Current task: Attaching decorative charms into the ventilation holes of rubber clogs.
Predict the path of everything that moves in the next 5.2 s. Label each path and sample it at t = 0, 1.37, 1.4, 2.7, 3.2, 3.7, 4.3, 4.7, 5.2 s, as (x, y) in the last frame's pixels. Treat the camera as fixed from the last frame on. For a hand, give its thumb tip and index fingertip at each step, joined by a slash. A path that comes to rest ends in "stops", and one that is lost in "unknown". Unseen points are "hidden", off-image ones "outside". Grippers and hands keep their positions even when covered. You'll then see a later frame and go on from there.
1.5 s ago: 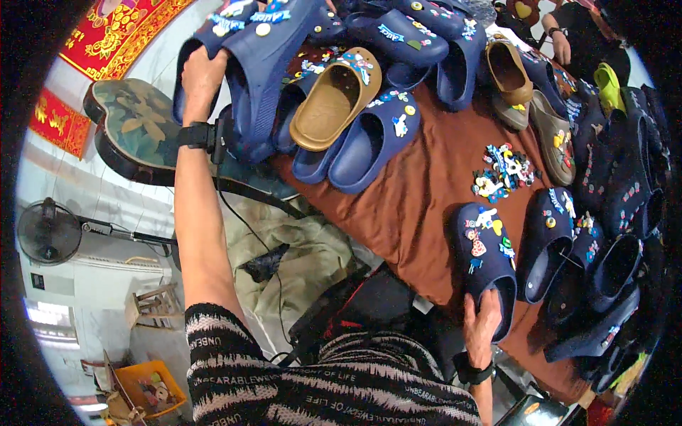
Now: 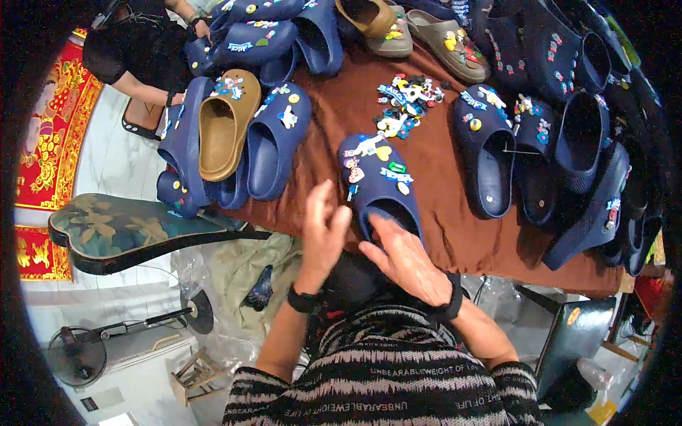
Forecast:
navy blue rubber clog: (382, 190) (396, 205) stops
white rabbit charm: (367, 146) (399, 142) (399, 141) (396, 113) hidden hidden hidden hidden hidden
yellow heart charm: (384, 153) hidden hidden hidden (417, 155) (416, 156) hidden hidden hidden
left hand: (338, 206)/(325, 183) (372, 203)/(387, 170) (372, 203)/(387, 170) (375, 202)/(388, 167) (373, 200)/(380, 163) stops
right hand: (370, 244)/(378, 217) (399, 146)/(422, 153) (399, 145)/(424, 151) (393, 119)/(410, 124) (423, 161)/(433, 161) (411, 156)/(429, 165) (415, 155)/(434, 164) (406, 157)/(422, 167) (406, 118)/(413, 120)

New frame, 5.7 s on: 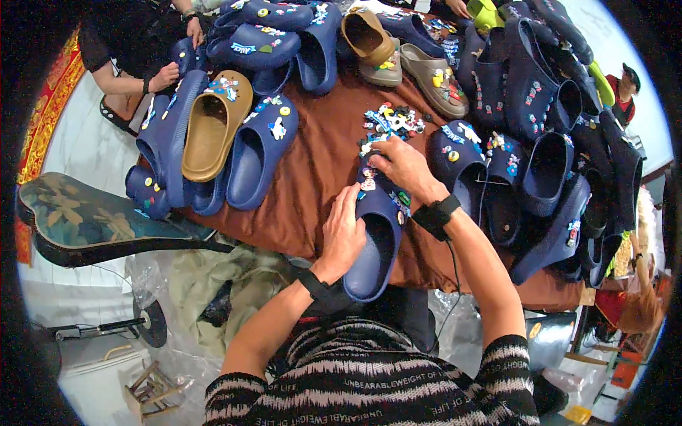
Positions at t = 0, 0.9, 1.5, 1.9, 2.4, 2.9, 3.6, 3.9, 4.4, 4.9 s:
right hand: (375, 159)/(376, 154) (357, 160)/(369, 162) (384, 128)/(384, 143) (383, 178)/(383, 175) (403, 206)/(404, 195) (402, 204)/(407, 198) (370, 183)/(370, 162) (367, 176)/(374, 169) (389, 148)/(387, 151) (372, 181)/(376, 177)

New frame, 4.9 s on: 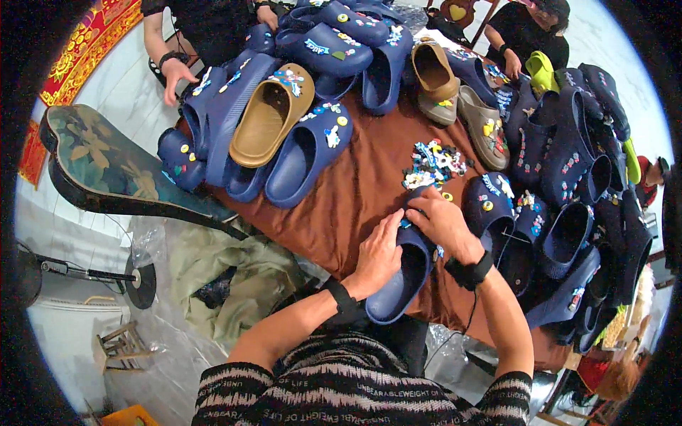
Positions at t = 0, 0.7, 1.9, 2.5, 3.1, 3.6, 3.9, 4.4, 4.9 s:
right hand: (412, 211)/(415, 207) (427, 220)/(435, 219) (402, 229)/(400, 216) (407, 218)/(402, 215) (443, 189)/(438, 182) (433, 242)/(442, 238) (438, 233)/(439, 231) (464, 230)/(464, 226) (435, 233)/(447, 237)

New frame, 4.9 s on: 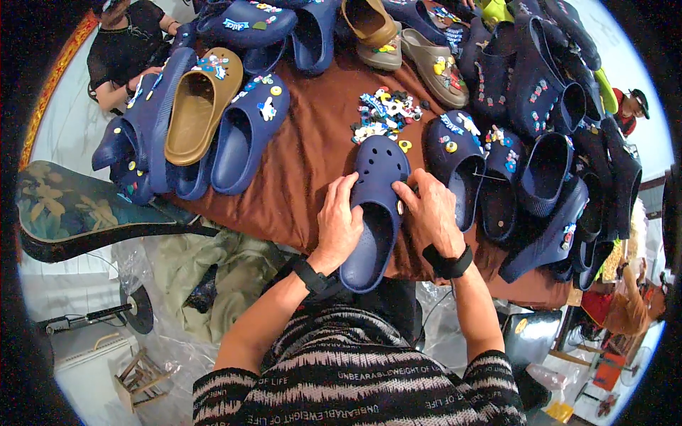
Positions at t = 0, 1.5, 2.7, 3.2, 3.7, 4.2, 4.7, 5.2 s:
navy blue rubber clog: (374, 211) (373, 208) (377, 210) (378, 209) (378, 210) (374, 208) (361, 217) (362, 220)
left hand: (354, 206)/(353, 174) (353, 205)/(351, 171) (358, 205)/(358, 172) (360, 204)/(357, 171) (356, 204)/(357, 171) (354, 202)/(352, 169) (335, 213)/(336, 180) (341, 221)/(340, 184)
right hand: (396, 186)/(411, 188) (410, 123)/(411, 124) (405, 193)/(402, 183) (398, 191)/(402, 193) (404, 194)/(402, 187) (427, 181)/(421, 176) (413, 114)/(408, 110) (389, 134)/(386, 129)

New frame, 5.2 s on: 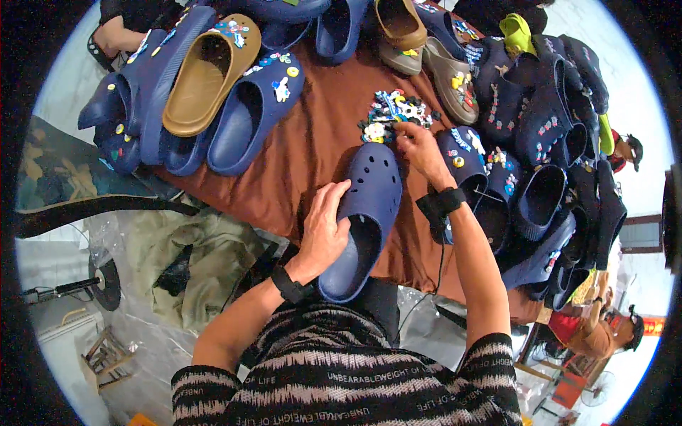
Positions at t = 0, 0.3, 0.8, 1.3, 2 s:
small white charm: hidden hidden (421, 122) (394, 157) (390, 161)
left hand: (341, 218)/(346, 181) (344, 220)/(346, 181) (345, 217)/(351, 179) (349, 208)/(359, 173) (349, 209)/(360, 174)
right hand: (398, 137)/(394, 132) (415, 112)/(421, 106) (416, 120)/(422, 116) (405, 169)/(405, 160) (398, 175)/(398, 166)

